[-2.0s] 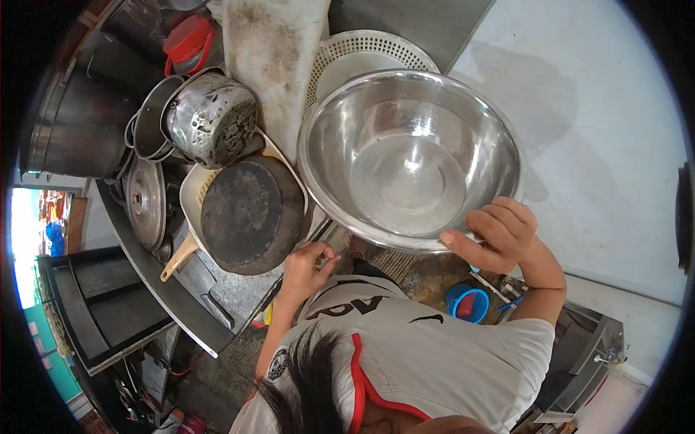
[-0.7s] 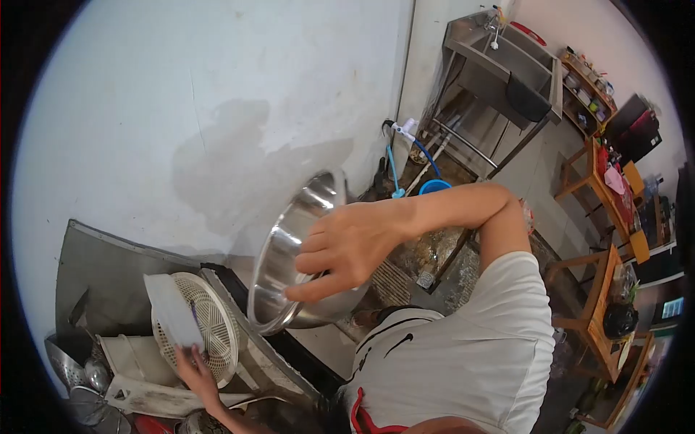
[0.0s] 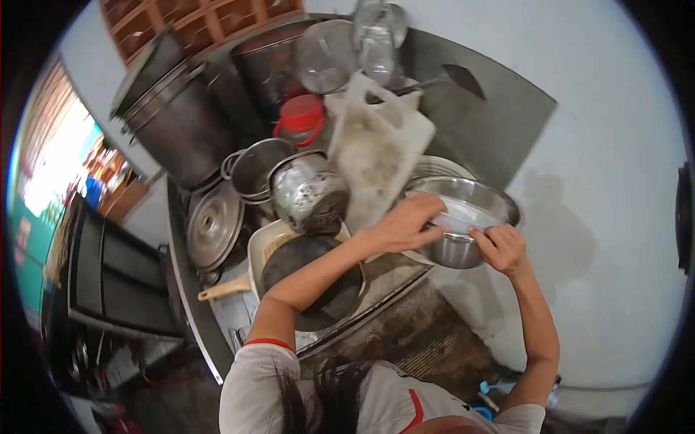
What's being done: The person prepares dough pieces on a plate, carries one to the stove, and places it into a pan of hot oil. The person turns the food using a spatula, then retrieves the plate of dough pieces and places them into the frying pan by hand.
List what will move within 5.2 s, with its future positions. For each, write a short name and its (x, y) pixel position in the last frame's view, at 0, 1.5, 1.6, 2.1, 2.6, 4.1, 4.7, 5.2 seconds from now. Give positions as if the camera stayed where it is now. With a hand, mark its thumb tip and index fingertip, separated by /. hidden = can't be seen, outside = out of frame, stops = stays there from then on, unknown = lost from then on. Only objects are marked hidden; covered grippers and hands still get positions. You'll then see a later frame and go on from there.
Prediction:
left hand: (441, 230)/(442, 215) (249, 400)/(242, 392) (227, 427)/(210, 415) outside outside outside unknown
right hand: (483, 241)/(472, 228) (267, 377)/(264, 367) (218, 410)/(214, 400) outside outside unknown

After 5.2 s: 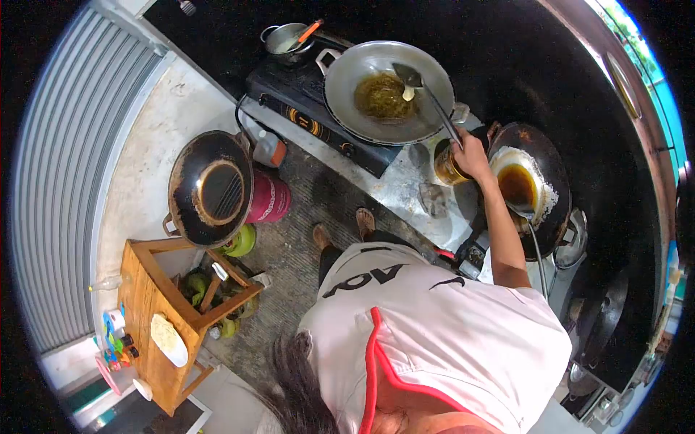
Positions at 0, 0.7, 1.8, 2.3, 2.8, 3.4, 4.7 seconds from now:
metal spatula with dark handle: (431, 100) (419, 99) (346, 97) (398, 101) (373, 102) (372, 102) (408, 94)
small pale dough piece: (408, 93) (379, 92) (351, 99) (373, 99) (360, 104) (367, 104) (362, 83)
left hand: (314, 310)/(310, 316) (302, 250)/(300, 246) (285, 256)/(286, 260) (289, 246)/(289, 251) (291, 247)/(292, 250) (344, 160)/(342, 171) (353, 156)/(345, 161)
right hand: (456, 142)/(456, 128) (439, 148)/(440, 143) (393, 138)/(392, 138) (427, 147)/(424, 149) (414, 152)/(411, 154) (419, 159)/(417, 156) (452, 151)/(453, 146)

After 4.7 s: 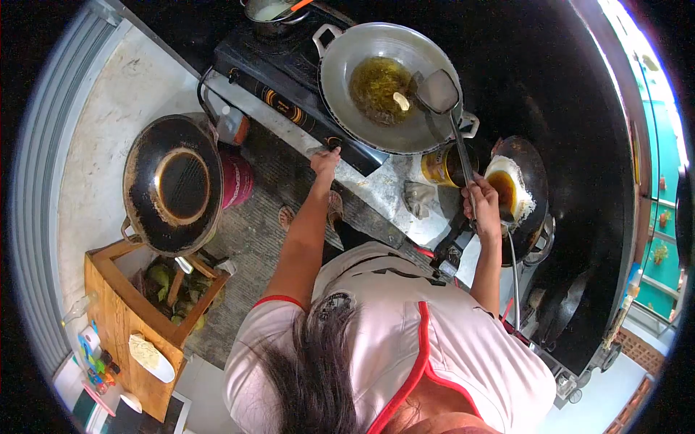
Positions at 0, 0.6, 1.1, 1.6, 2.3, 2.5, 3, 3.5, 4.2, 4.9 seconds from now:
metal spatula with dark handle: (454, 126) (445, 124) (421, 121) (410, 113) (413, 134) (422, 127) (405, 119) (399, 117) (414, 117) (400, 130)
small pale dough piece: (401, 101) (401, 101) (380, 84) (351, 90) (353, 94) (354, 95) (355, 97) (356, 98) (368, 88) (359, 107)
left hand: (338, 149)/(329, 155) (323, 169)/(323, 174) (288, 258)/(291, 263) (283, 256)/(284, 260) (257, 298)/(266, 304) (247, 292)/(256, 298) (247, 293)/(254, 294) (256, 295)/(258, 297) (252, 289)/(254, 294) (250, 287)/(253, 289)
right hand: (472, 184)/(469, 174) (463, 180)/(460, 170) (443, 163)/(437, 163) (429, 145)/(427, 150) (424, 159)/(421, 165) (429, 146)/(426, 151) (420, 147)/(418, 150) (409, 141)/(408, 147) (421, 138)/(418, 139) (415, 155)/(412, 160)

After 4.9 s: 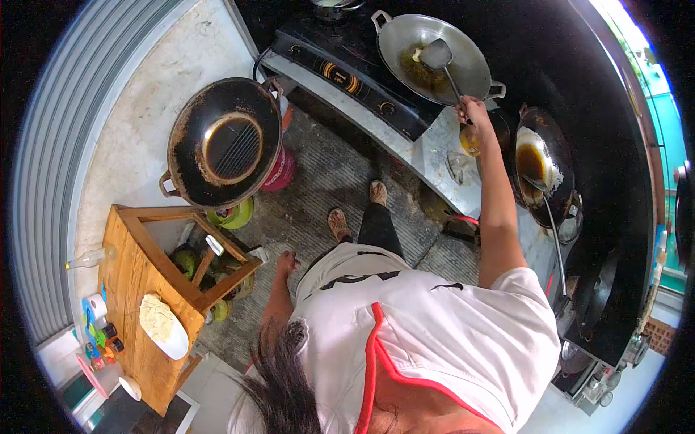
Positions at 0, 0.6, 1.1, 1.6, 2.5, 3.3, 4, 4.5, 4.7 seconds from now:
metal spatula with dark handle: (448, 76) (449, 83) (435, 65) (454, 81) (447, 79) (462, 86) (435, 66) (459, 78) (463, 83)
small pale dough piece: (418, 54) (420, 53) (401, 53) (404, 56) (408, 62) (415, 55) (399, 53) (420, 63) (420, 63)
left hand: (292, 252)/(295, 256) (299, 262)/(298, 267) (300, 266)/(296, 265) (296, 253)/(296, 255) (299, 254)/(299, 260) (301, 255)/(301, 258) (297, 254)/(296, 257) (295, 245)/(297, 250) (296, 248)/(300, 254)
right hand: (462, 96)/(460, 101) (461, 99)/(459, 103) (454, 103)/(454, 97) (468, 110)/(468, 108) (464, 110)/(462, 107) (469, 104)/(467, 108) (454, 96)/(451, 93) (468, 105)/(467, 104) (471, 107)/(469, 108)

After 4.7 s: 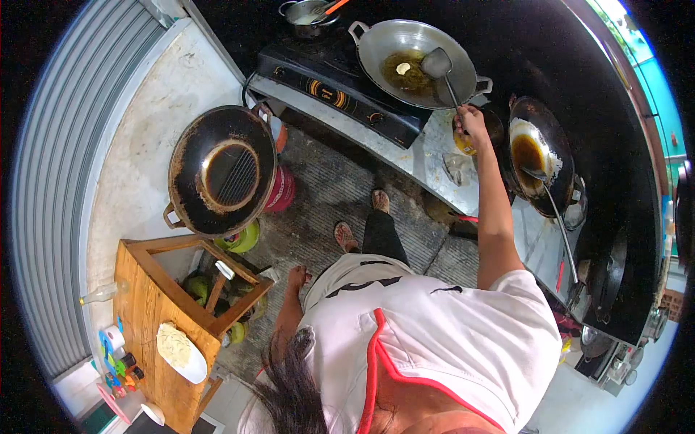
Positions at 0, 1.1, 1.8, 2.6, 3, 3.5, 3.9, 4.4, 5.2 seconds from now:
metal spatula with dark handle: (447, 84) (444, 85) (429, 82) (452, 87) (437, 80) (425, 65) (430, 74) (439, 82) (459, 82)
small pale dough piece: (403, 68) (412, 70) (390, 69) (420, 67) (401, 58) (394, 59) (397, 63) (410, 64) (430, 65)
right hand: (458, 107)/(457, 108) (457, 109)/(455, 108) (452, 108)/(449, 107) (461, 108)/(460, 109) (455, 108)/(453, 105) (440, 95)/(441, 91) (444, 96)/(443, 95) (455, 105)/(452, 104) (467, 104)/(465, 107)

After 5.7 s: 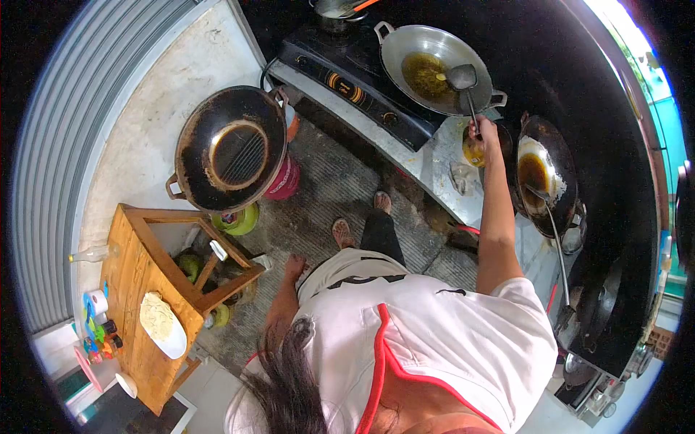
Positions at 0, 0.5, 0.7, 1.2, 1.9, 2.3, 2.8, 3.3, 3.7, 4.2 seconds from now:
metal spatula with dark handle: (468, 97) (479, 96) (474, 101) (451, 101) (451, 102) (470, 93) (461, 90) (453, 95) (446, 96) (459, 96)
small pale dough piece: (441, 77) (448, 82) (445, 83) (421, 87) (415, 76) (434, 73) (434, 74) (429, 79) (420, 87) (422, 90)
right hand: (476, 114)/(473, 119) (485, 120)/(483, 121) (481, 122)/(477, 125) (471, 126)/(468, 127) (472, 130)/(468, 127) (483, 116)/(480, 118) (473, 109)/(470, 113) (471, 118)/(470, 121) (468, 127)/(464, 127) (476, 130)/(473, 127)

